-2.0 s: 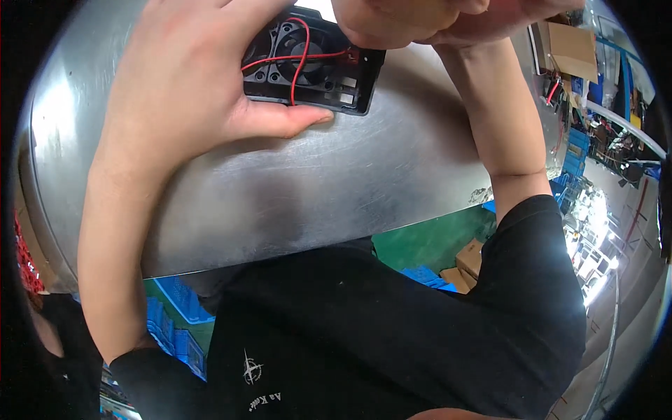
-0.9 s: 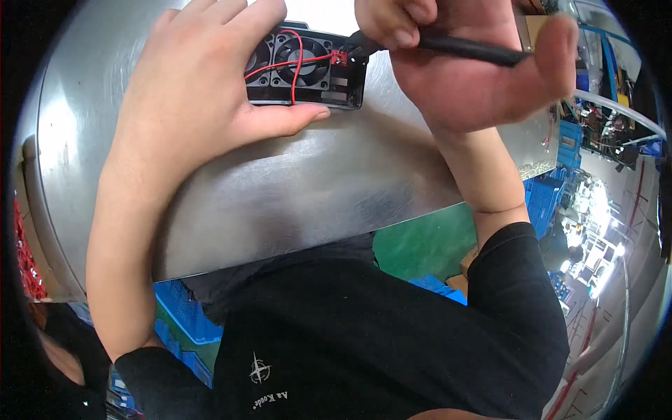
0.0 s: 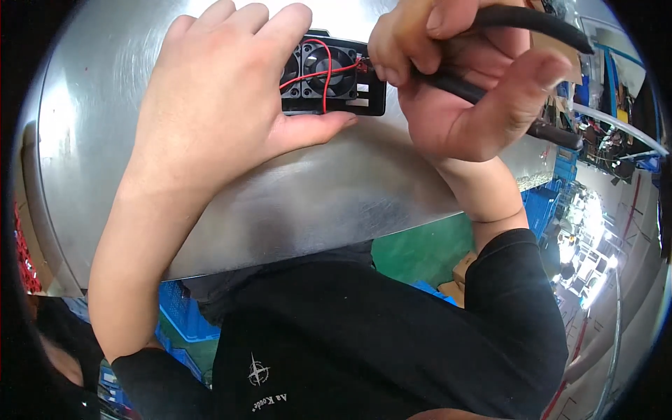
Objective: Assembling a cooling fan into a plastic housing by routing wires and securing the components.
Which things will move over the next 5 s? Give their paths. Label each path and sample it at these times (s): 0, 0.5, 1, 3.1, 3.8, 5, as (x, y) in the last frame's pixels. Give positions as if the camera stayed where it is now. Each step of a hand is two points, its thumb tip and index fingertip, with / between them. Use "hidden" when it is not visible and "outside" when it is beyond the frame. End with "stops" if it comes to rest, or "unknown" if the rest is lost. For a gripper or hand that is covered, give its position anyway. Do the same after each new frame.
black dual-fan housing with red wires: (310, 73) (317, 68) (297, 82) (309, 93) (304, 88) (301, 85)
left hand: (318, 112)/(295, 30) (327, 108)/(294, 25) (298, 123)/(293, 30) (302, 134)/(302, 44) (315, 131)/(284, 41) (311, 125)/(273, 45)
right hand: (603, 84)/(460, 0) (587, 55)/outside (593, 53)/(528, 2) (614, 84)/outside (589, 123)/(500, 17) (570, 131)/(514, 55)

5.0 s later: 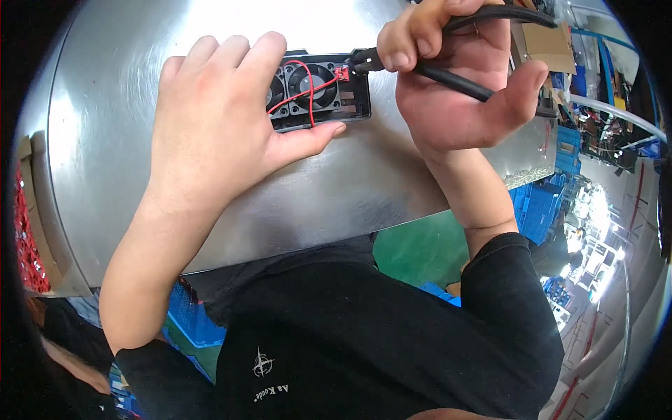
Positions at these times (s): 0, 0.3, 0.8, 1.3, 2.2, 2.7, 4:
black dual-fan housing with red wires: (297, 89) (296, 92) (290, 90) (290, 81) (293, 84) (270, 97) (314, 90)
black-handled cutting pliers: (441, 55) (431, 60) (426, 19) (328, 54) (350, 118) (303, 106) (384, 9)
left hand: (308, 125)/(270, 55) (306, 125)/(270, 54) (294, 123)/(267, 46) (211, 43)/(194, 23) (242, 120)/(229, 166) (270, 130)/(279, 66) (290, 125)/(277, 45)
right hand: (551, 112)/(482, 45) (540, 104)/(468, 29) outside (319, 73)/(348, 60) (335, 118)/(314, 65) (304, 116)/(316, 73) outside

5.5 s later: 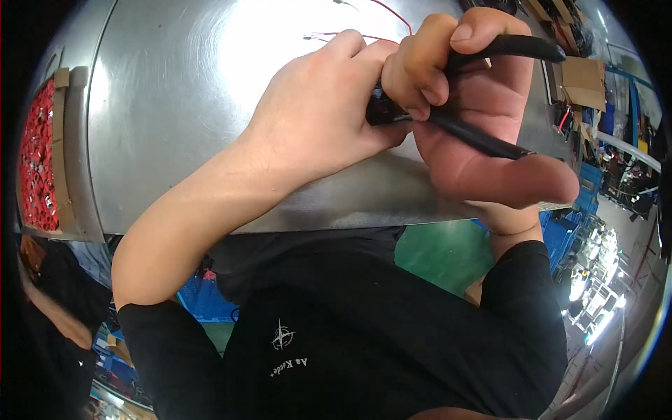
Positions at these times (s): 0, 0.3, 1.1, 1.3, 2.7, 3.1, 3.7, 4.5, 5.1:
black dual-fan housing with red wires: (386, 105) (379, 114) (402, 116) (405, 114) (399, 106) (400, 95) (407, 118) (437, 156) (392, 97)
black-handled cutting pliers: (457, 92) (443, 95) (467, 77) (482, 71) (453, 102) (457, 120) (460, 84) (486, 87) (496, 110)
left hand: (388, 121)/(388, 70) (387, 125)/(389, 77) (391, 138)/(381, 85) (392, 135)/(378, 84) (405, 133)/(371, 82) (383, 114)/(356, 76) (386, 139)/(375, 83) (385, 155)/(399, 103) (383, 113)/(391, 55)
right hand: (576, 107)/(420, 31) (586, 126)/(394, 49) (601, 71)/(440, 64) (604, 63)/(442, 71) (611, 208)/(446, 48) (584, 277)/(458, 82) (541, 65)/(445, 102) (527, 110)/(461, 139) (642, 186)/(451, 34)

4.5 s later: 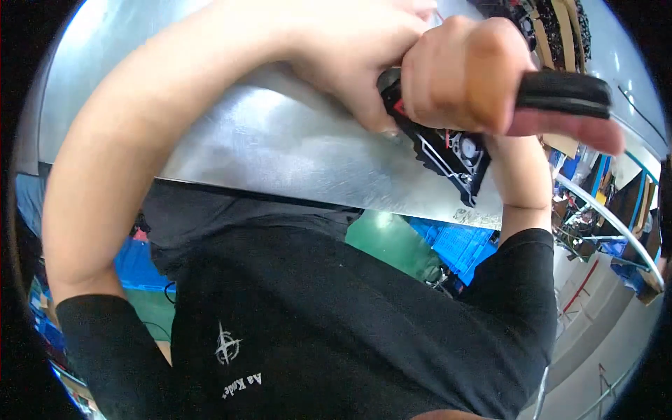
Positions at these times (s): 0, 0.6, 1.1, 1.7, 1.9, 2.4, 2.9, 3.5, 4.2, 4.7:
black dual-fan housing with red wires: (441, 142) (405, 75) (425, 71) (420, 60) (416, 60) (399, 49) (419, 56) (424, 66) (149, 226) hidden
black-handled cutting pliers: (530, 89) (524, 109) (509, 95) (509, 92) (508, 84) (498, 118) (500, 90) (504, 55) (489, 47) (485, 46)
left hand: (390, 127)/(413, 82) (389, 89)/(420, 37) (392, 98)/(403, 35) (389, 82)/(382, 21) (389, 86)/(384, 22) (378, 84)/(364, 15) (384, 78)/(407, 22) (376, 72)/(417, 18) (148, 228)/(131, 223) unknown
right hand: (566, 117)/(484, 127) (624, 204)/(505, 38) (600, 208)/(517, 47) (591, 248)/(539, 81) (600, 259)/(534, 68) (525, 288)/(490, 86) (599, 188)/(558, 65) (540, 58)/(510, 30) (525, 46)/(490, 18) (524, 40)/(488, 10)

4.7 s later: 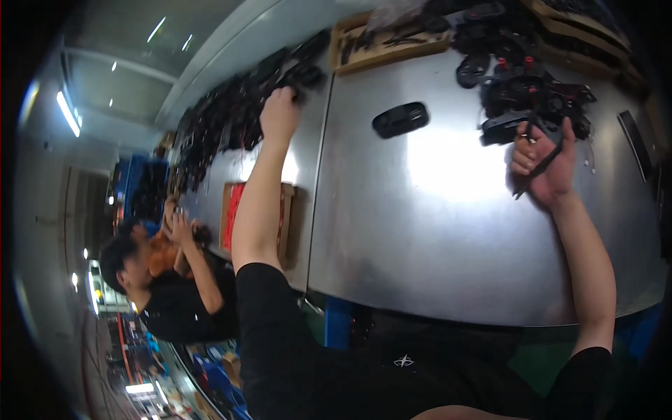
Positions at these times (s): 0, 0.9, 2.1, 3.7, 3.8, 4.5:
black-handled cutting pliers: (540, 163) (495, 181) stops
black dual-fan housing with red wires: (298, 84) (316, 170) (329, 350) (494, 240) (494, 241) (497, 229)
small red socket connector: hidden hidden (272, 222) (510, 224) (510, 225) (508, 208)
left hand: (292, 99)/(292, 95) (278, 189)/(285, 180) (299, 355)/(356, 341) (493, 268)/(488, 206) (492, 268)/(490, 207) (495, 260)/(490, 204)
right hand: (564, 116)/(524, 129) (492, 168)/(488, 137) (272, 227)/(269, 214) (517, 230)/(513, 214) (517, 230)/(513, 213) (512, 220)/(510, 200)

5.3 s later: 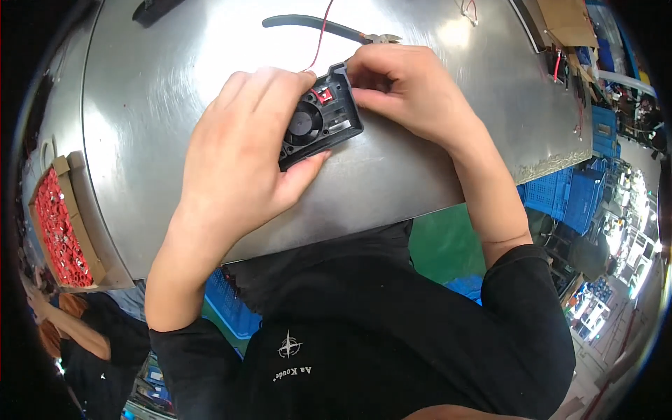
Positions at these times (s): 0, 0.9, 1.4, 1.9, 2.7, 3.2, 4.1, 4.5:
black dual-fan housing with red wires: (313, 121) (322, 142) (330, 141) (348, 118) hidden hidden hidden hidden
small red socket connector: (324, 94) (339, 119) (345, 118) hidden hidden hidden hidden hidden
left hand: (312, 146)/(314, 79) (310, 172)/(324, 100) (318, 171)/(329, 104) (356, 152)/(341, 98) (425, 58)/(384, 16) (359, 39)/(313, 41) (300, 27)/(254, 13) (244, 67)/(211, 44)
right hand: (356, 90)/(351, 76) (359, 47)/(326, 73) (369, 44)/(335, 68) (374, 91)/(357, 37) (48, 242)/(45, 239) (56, 240)/(56, 238) (56, 229)/(56, 226) (57, 244)/(56, 243)

